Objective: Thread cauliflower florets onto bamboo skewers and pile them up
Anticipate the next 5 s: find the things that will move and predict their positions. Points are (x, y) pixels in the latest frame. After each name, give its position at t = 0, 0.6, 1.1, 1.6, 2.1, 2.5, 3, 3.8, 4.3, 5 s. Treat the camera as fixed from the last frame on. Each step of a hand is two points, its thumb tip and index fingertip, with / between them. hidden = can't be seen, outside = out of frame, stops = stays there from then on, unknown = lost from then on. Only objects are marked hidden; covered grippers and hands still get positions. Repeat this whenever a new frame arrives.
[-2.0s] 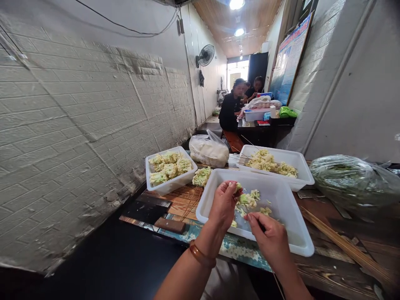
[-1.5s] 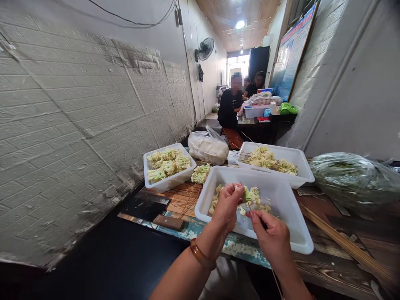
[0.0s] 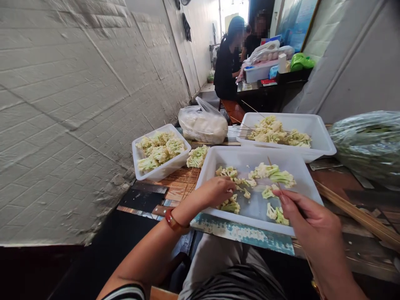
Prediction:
bamboo skewer with cauliflower florets: (278, 184) (274, 189) (272, 186) (273, 186) (257, 192) (281, 201) stops
cleaver with wooden handle: (146, 201) (146, 201) (146, 201) (146, 201) (146, 201) (146, 201) (144, 206) (101, 198) (243, 189) (221, 208)
cauliflower floret: (264, 171) (263, 172) (263, 172) (260, 174) (247, 187) hidden hidden hidden hidden hidden
long-stemmed cauliflower floret: hidden (239, 189) (241, 181) (233, 173) (225, 172) (225, 175) (229, 181) (221, 181) (227, 183) (236, 187)
left hand: (231, 194)/(235, 197) (234, 200)/(242, 201) (241, 186)/(239, 180) (235, 174)/(233, 168) (228, 173)/(223, 169) (224, 176)/(226, 172) (233, 185)/(229, 183) (225, 184)/(224, 181) (232, 196)/(233, 190) (221, 190)/(228, 194)
right hand: (281, 200)/(276, 192) (279, 201)/(272, 195) (277, 201)/(271, 195) (275, 203)/(269, 195) (259, 201)/(256, 207) (257, 187)/(255, 184) (137, 220)/(142, 218) (109, 270)/(94, 242) (295, 249)/(278, 214) (286, 259)/(256, 220)

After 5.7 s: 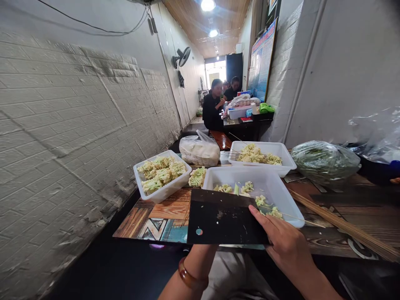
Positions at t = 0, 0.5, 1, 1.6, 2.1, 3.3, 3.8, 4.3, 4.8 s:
bamboo skewer with cauliflower florets: (274, 213) (274, 213) (274, 213) (274, 213) (274, 213) (274, 213) (265, 205) (256, 195) (256, 199)
cleaver with wooden handle: (226, 217) (256, 191) (248, 197) (252, 198) (232, 221) hidden (167, 216) stops
long-stemmed cauliflower floret: (234, 192) (232, 195) (231, 195) (226, 195) (179, 180) (223, 186) (237, 186) (234, 183) (231, 184)
right hand: (277, 240)/(251, 207) (277, 226)/(271, 207) (270, 229)/(262, 210) (276, 229)/(269, 212) (261, 251)/(251, 233) unknown

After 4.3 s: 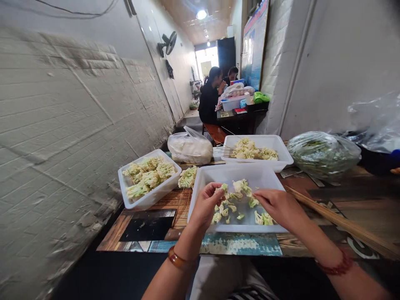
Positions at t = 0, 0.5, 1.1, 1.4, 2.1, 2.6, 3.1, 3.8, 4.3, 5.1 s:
bamboo skewer with cauliflower florets: (251, 194) (244, 202) (237, 209) (236, 209) (237, 209) (237, 210) (238, 209) (236, 209) (236, 204) (234, 208)
left hand: (226, 189)/(223, 189) (221, 190)/(220, 191) (220, 189)/(220, 192) (220, 188)/(220, 191) (220, 189)/(219, 192) (221, 190)/(220, 194) (225, 192)/(224, 195) (229, 194)/(226, 199) (209, 182)/(226, 185) (226, 188)/(228, 191)
right hand: (258, 196)/(256, 202) (248, 213)/(243, 210) (246, 218)/(240, 213) (246, 218)/(239, 214) (246, 219)/(240, 215) (247, 220)/(241, 215) (247, 220)/(242, 216) (246, 216)/(241, 216) (243, 212)/(241, 212) (240, 214)/(237, 214)

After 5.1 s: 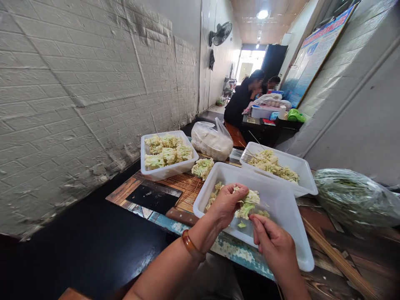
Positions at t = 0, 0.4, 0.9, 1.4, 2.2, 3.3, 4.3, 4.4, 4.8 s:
bamboo skewer with cauliflower florets: (250, 212) (256, 208) (256, 210) (258, 211) (257, 214) (256, 214) (264, 207) (265, 208) (280, 210)
long-stemmed cauliflower floret: (249, 196) (254, 192) (252, 191) (255, 190) (253, 193) (253, 196) (260, 191) (261, 191) (281, 190)
left hand: (249, 189)/(247, 193) (261, 202)/(259, 203) (260, 200)/(257, 204) (265, 206)/(257, 210) (262, 199)/(258, 200) (253, 195)/(248, 197) (235, 176)/(234, 177) (235, 175)/(234, 176) (238, 195)/(240, 197)
right hand: (254, 220)/(247, 219) (258, 218)/(251, 216) (258, 219)/(251, 220) (262, 219)/(254, 223) (260, 221)/(252, 223) (259, 222)/(252, 225) (266, 218)/(261, 217) (268, 218)/(263, 217) (277, 220)/(278, 220)

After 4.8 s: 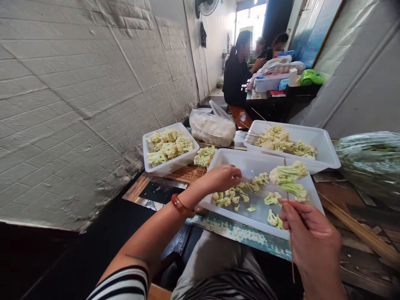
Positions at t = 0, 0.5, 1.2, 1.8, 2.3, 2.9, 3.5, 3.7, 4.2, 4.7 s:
bamboo skewer with cauliflower florets: (288, 193) (302, 190) (295, 190) (273, 191) (258, 194) (257, 195) (258, 195) (259, 195) stops
long-stemmed cauliflower floret: (288, 171) (305, 169) (295, 170) (268, 173) (253, 176) (251, 178) (253, 177) (254, 178) stops
small cauliflower floret: hidden (232, 193) (247, 176) (245, 167) (237, 167) (235, 169) (237, 168) (238, 169) (243, 171) (243, 172)
left hand: (241, 182)/(243, 183) (228, 199)/(230, 200) (249, 171)/(250, 168) (245, 167)/(246, 164) (241, 169)/(237, 166) (238, 169)/(235, 166) (242, 171)/(236, 167) (243, 172)/(239, 169) (247, 174)/(243, 170) (247, 175)/(244, 171)
right hand: (284, 205)/(286, 203) (297, 202)/(300, 203) (289, 204)/(291, 201) (277, 204)/(272, 198) (263, 206)/(260, 203) (261, 207)/(258, 205) (262, 207)/(258, 205) stops

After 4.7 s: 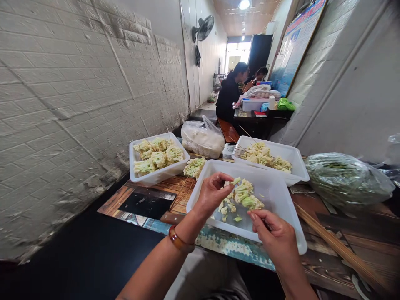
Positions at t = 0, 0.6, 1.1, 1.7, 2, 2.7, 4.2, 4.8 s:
bamboo skewer with cauliflower florets: (248, 206) (247, 202) (243, 199) (248, 201) stops
left hand: (236, 185)/(233, 182) (230, 177)/(235, 174) (241, 183)/(238, 178) (248, 190)/(241, 181) (252, 193)/(244, 183) (246, 189)/(241, 181) (240, 184)/(231, 175) (237, 177)/(237, 180)

